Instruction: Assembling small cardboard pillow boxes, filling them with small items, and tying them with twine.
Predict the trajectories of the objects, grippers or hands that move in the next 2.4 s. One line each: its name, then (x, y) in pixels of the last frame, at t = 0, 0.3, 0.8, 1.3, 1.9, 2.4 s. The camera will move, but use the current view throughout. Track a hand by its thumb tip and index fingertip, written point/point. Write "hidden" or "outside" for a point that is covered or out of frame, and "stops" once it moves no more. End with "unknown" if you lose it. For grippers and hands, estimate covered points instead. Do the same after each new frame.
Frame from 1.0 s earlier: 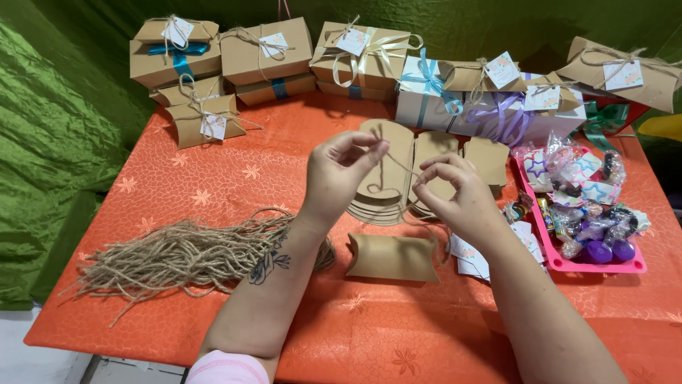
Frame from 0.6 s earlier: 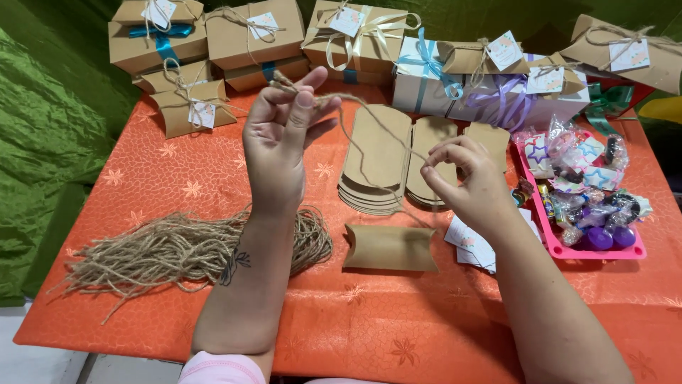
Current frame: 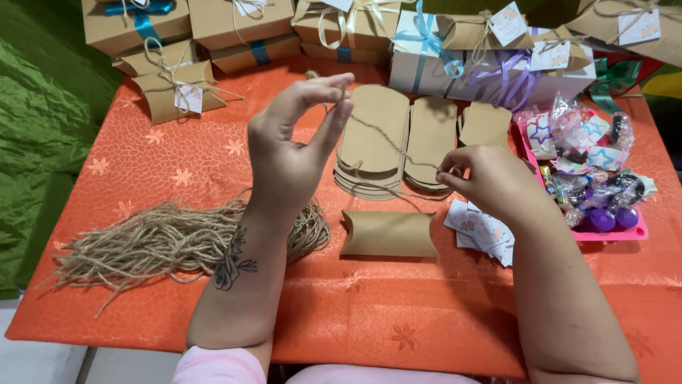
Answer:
strand of jute twine: (384, 141) (401, 151) (386, 166) (382, 161) (414, 174) (451, 179)
plain kraft cardboard pillow box: (388, 235) (388, 235) (385, 235) (385, 210) (364, 226) (346, 212)
left hand: (347, 104)/(343, 101) (380, 126)/(375, 123) (382, 128)/(378, 124) (380, 127)/(375, 125) (411, 164)/(405, 160) (447, 203)/(449, 187)
right hand: (442, 177)/(444, 182) (451, 181)/(456, 167) (415, 258)/(399, 220) (415, 244)/(411, 195) (392, 228)/(373, 194) (395, 219)/(375, 203)

